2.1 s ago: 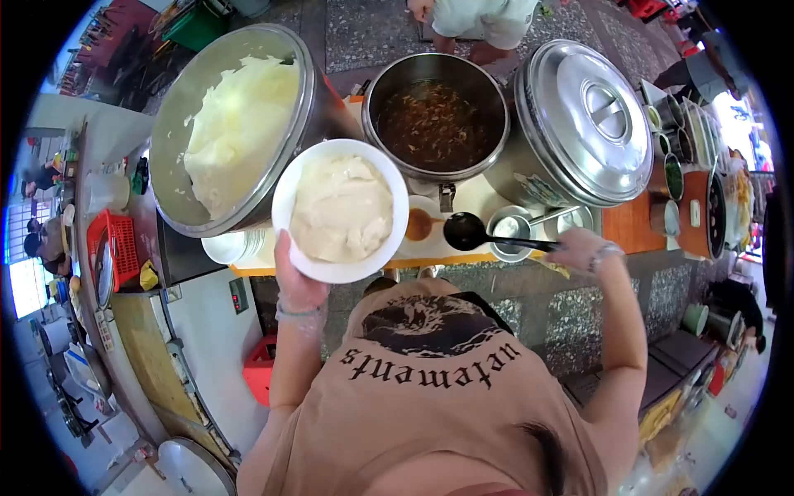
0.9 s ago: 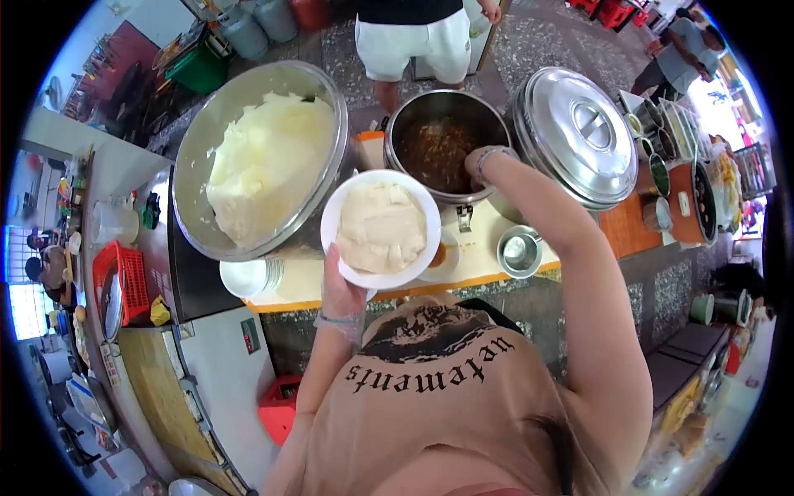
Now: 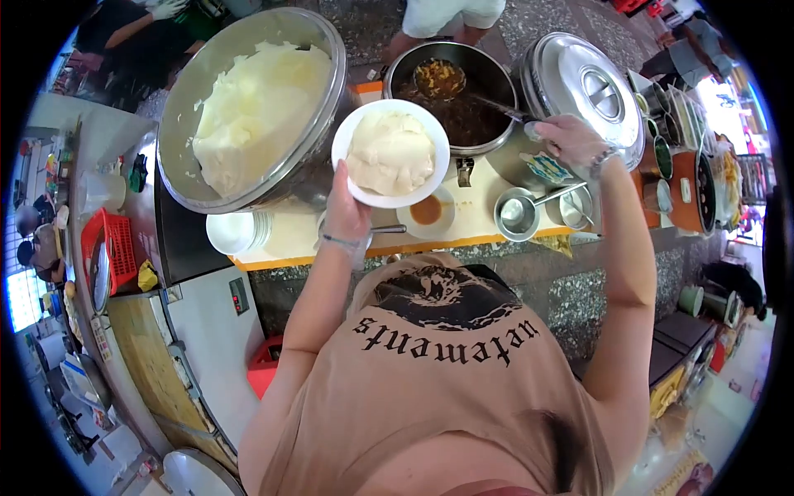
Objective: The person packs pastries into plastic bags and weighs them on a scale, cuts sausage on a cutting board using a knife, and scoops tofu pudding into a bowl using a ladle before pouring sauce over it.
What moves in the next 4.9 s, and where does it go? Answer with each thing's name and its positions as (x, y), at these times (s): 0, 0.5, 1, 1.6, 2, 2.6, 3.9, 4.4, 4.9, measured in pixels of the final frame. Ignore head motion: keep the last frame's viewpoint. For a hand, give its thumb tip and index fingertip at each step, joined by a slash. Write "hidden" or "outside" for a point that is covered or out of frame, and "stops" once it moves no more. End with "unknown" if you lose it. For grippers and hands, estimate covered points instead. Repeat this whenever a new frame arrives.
white bowl of tofu pudding: (390, 154) (413, 136) (419, 131) (394, 182) (408, 222) (513, 224) (625, 156) stops
black long-handled ladle: (473, 97) (469, 114) (502, 100) (520, 203) (465, 210) (502, 203) stops
left hand: (338, 162)/(360, 152) (366, 133)/(388, 127) (367, 132)/(389, 123) (342, 208)/(357, 182) (362, 252)/(371, 223) (484, 223)/(491, 208) (614, 134)/(612, 142) (660, 171)/(652, 159) (663, 192)/(669, 210)
right hand: (536, 129)/(540, 141) (558, 159)/(562, 161) (570, 188)/(576, 177) (593, 240)/(589, 242) (502, 221)/(504, 218) (562, 185)/(544, 185) (647, 159)/(633, 157) (666, 175)/(659, 173) (678, 198)/(674, 196)

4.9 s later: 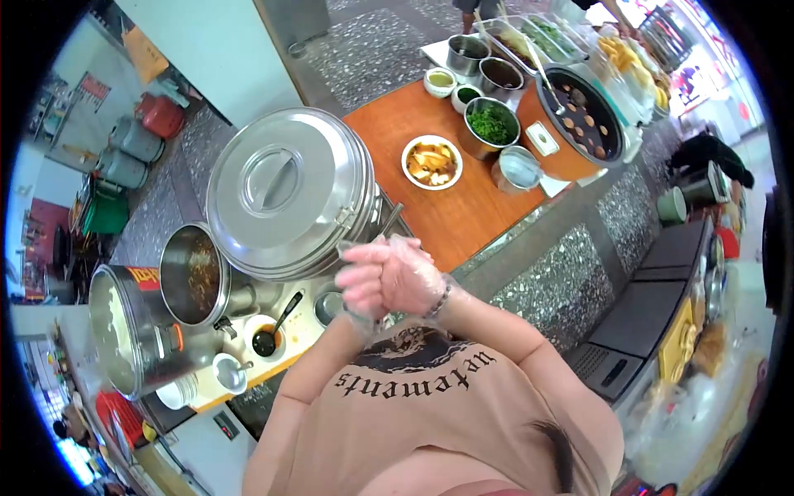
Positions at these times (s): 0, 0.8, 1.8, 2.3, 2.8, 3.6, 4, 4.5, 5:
left hand: (375, 244)/(419, 251) (534, 251)/(539, 242) (690, 195)/(691, 208) (702, 182)/(698, 177) (710, 168)/(709, 167) (697, 113)/(689, 108) (694, 107)/(683, 96) (685, 90)/(684, 89) (682, 85)/(681, 83)
right hand: (393, 242)/(368, 254) (584, 300)/(585, 291) (700, 200)/(693, 214) (698, 192)/(696, 182) (705, 163)/(704, 155) (695, 117)/(688, 107) (694, 115)/(688, 97) (686, 95)/(685, 96) (712, 89)/(711, 88)

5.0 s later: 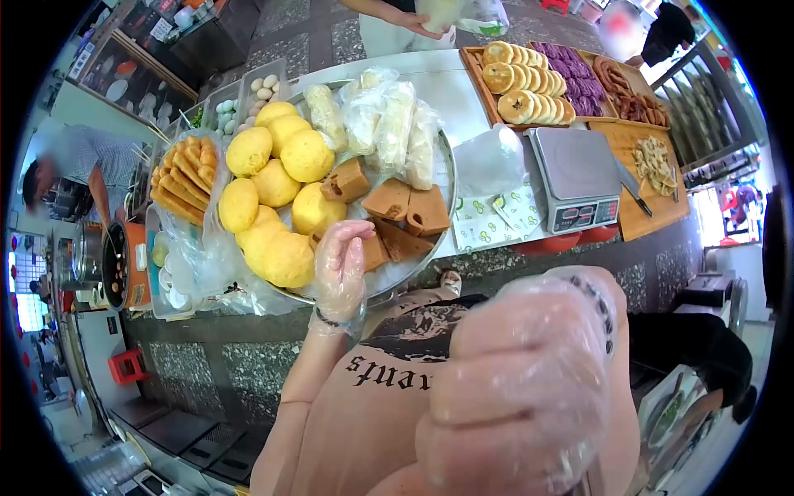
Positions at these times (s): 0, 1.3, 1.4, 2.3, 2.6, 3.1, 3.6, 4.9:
left hand: (356, 241)/(366, 231) (470, 274)/(473, 269) (483, 285)/(485, 282) (371, 199)/(386, 166) (365, 200)/(375, 162) (396, 215)/(396, 169) (495, 249)/(493, 201) (423, 241)/(385, 198)
right hand: (443, 435)/(448, 418) (435, 272)/(418, 263) (444, 269)/(418, 269) (413, 292)/(410, 295) (417, 302)/(416, 297) (475, 282)/(480, 284) (475, 298)/(465, 284) (471, 275)/(446, 208)

